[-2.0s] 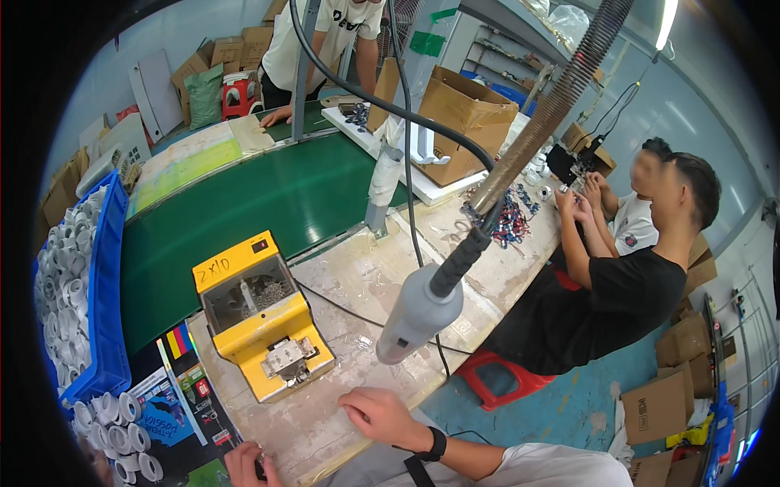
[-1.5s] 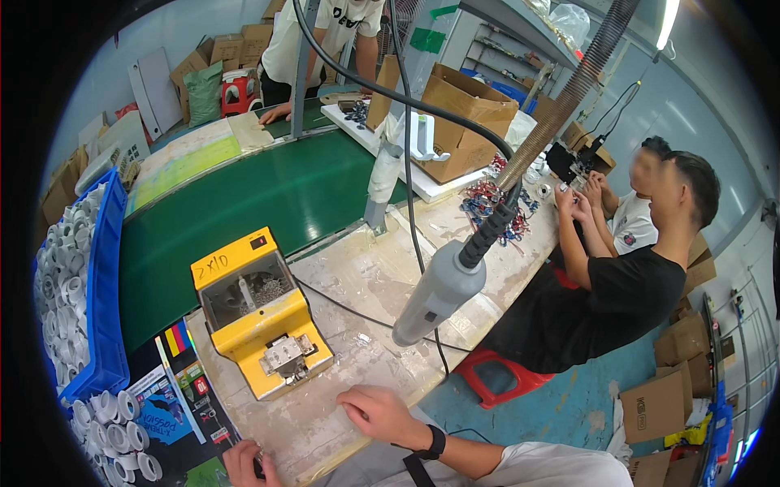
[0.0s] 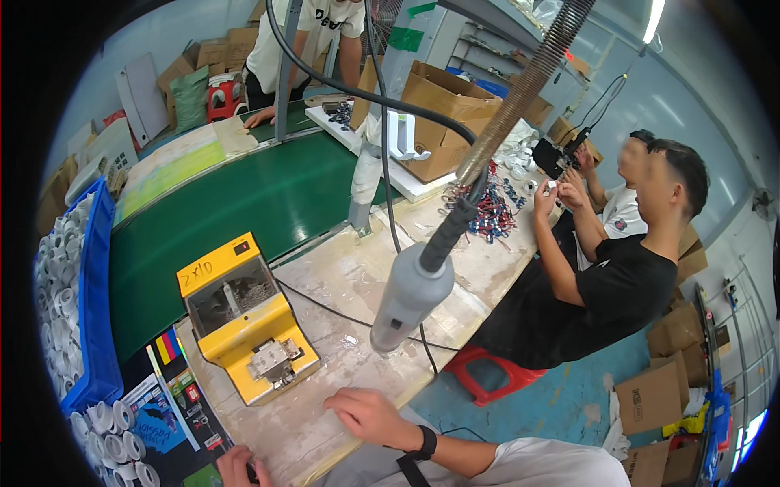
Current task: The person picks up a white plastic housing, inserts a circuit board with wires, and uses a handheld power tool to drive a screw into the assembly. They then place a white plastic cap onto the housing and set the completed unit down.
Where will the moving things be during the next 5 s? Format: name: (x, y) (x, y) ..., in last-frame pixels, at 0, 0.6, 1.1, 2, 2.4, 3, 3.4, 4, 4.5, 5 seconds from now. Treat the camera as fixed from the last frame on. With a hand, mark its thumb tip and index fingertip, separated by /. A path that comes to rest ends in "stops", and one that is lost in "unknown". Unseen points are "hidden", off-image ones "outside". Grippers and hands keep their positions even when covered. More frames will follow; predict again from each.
white round housing with wired circuit board: hidden hidden hidden hidden (476, 284) outside outside outside outside outside
left hand: (257, 459)/(250, 454) (256, 461)/(251, 455) (256, 460)/(251, 456) (257, 460)/(251, 455) (260, 479)/(250, 470) outside/(307, 475) outside/(308, 483) outside outside/(297, 477) outside/(311, 461)
right hand: (339, 411)/(330, 406) (339, 410)/(332, 406) (342, 411)/(333, 406) (433, 238)/(446, 227) (470, 306)/(481, 268) outside outside outside outside outside

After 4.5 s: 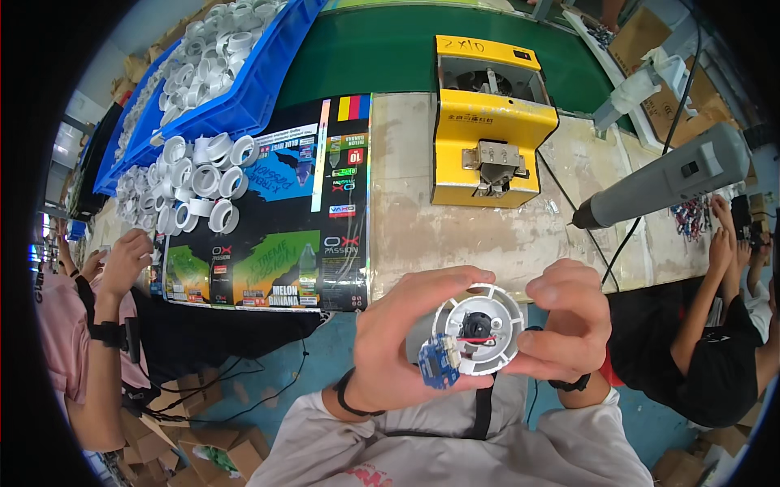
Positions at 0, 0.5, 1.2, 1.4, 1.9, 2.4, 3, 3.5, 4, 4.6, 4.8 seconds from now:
white round housing with wired circuit board: (478, 330) (478, 333) (466, 332) (468, 335) (467, 329) (471, 323) (472, 338) (472, 342) (469, 345) (459, 337) (461, 334)
left hand: (493, 379)/(470, 279) (487, 345)/(484, 276) (488, 364)/(473, 288) (487, 372)/(479, 291) (484, 378)/(478, 285) (488, 348)/(466, 315) (460, 349)/(475, 289) (451, 353)/(473, 292) (450, 355)/(466, 304) (479, 355)/(432, 345) (485, 360)/(444, 335)
right hand: (485, 361)/(511, 338) (487, 364)/(474, 351) (515, 348)/(500, 341) (520, 334)/(499, 331) (508, 350)/(495, 318) (491, 374)/(489, 350) (489, 339)/(489, 306) (493, 336)/(488, 309) (481, 341)/(481, 316) (481, 347)/(477, 306) (485, 337)/(480, 298)

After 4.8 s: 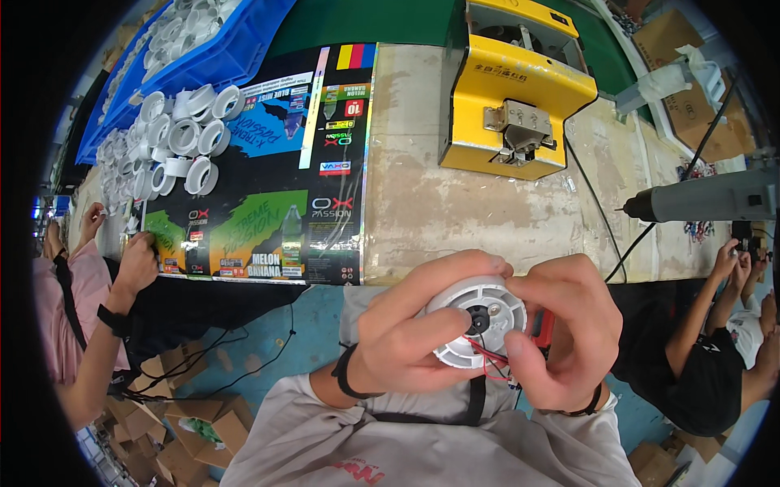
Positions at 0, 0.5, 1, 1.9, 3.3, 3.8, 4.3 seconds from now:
grey hanging electric screwdriver: (709, 198) (709, 198) (709, 198) (709, 198) (709, 198) (732, 191) (682, 201)
white round housing with wired circuit board: (477, 323) (468, 317) (467, 319) (601, 253) hidden (755, 258) (755, 258)
left hand: (501, 355)/(456, 323) (495, 372)/(465, 291) (487, 377)/(455, 279) (497, 309)/(481, 224) (305, 252)/(310, 221) (334, 230)/(333, 217) (308, 238)/(297, 219)
right hand: (506, 329)/(509, 286) (506, 345)/(510, 304) (507, 344)/(506, 306) (493, 312)/(522, 232) (668, 258)/(679, 250) (633, 206)/(667, 177) (586, 216)/(611, 185)

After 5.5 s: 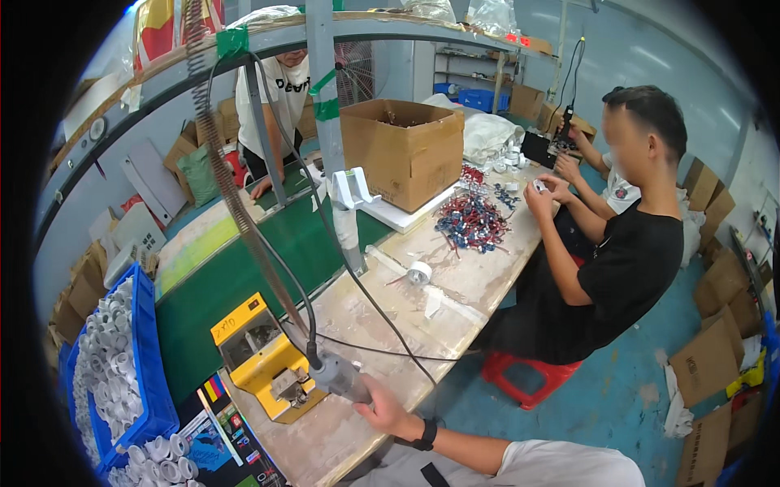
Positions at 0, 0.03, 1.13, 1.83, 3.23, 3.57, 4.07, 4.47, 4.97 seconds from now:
grey hanging electric screwdriver: (339, 376) (340, 375) (345, 379) (339, 375) (338, 383) (331, 377) (318, 314) stops
white round housing with wired circuit board: (419, 274) (419, 274) (419, 274) (419, 274) (419, 274) (419, 274) (442, 281) (463, 288) (364, 463)
left hand: outside outside (281, 486)/(281, 486) (280, 485)/(277, 480) outside outside outside/(285, 486) outside outside/(338, 440)
right hand: (353, 404)/(355, 373) (351, 405)/(352, 375) (357, 407)/(359, 377) (354, 405)/(353, 375) (352, 409)/(350, 379) (362, 411)/(358, 381) (422, 276)/(423, 256) (452, 303)/(453, 276) (384, 469)/(376, 467)

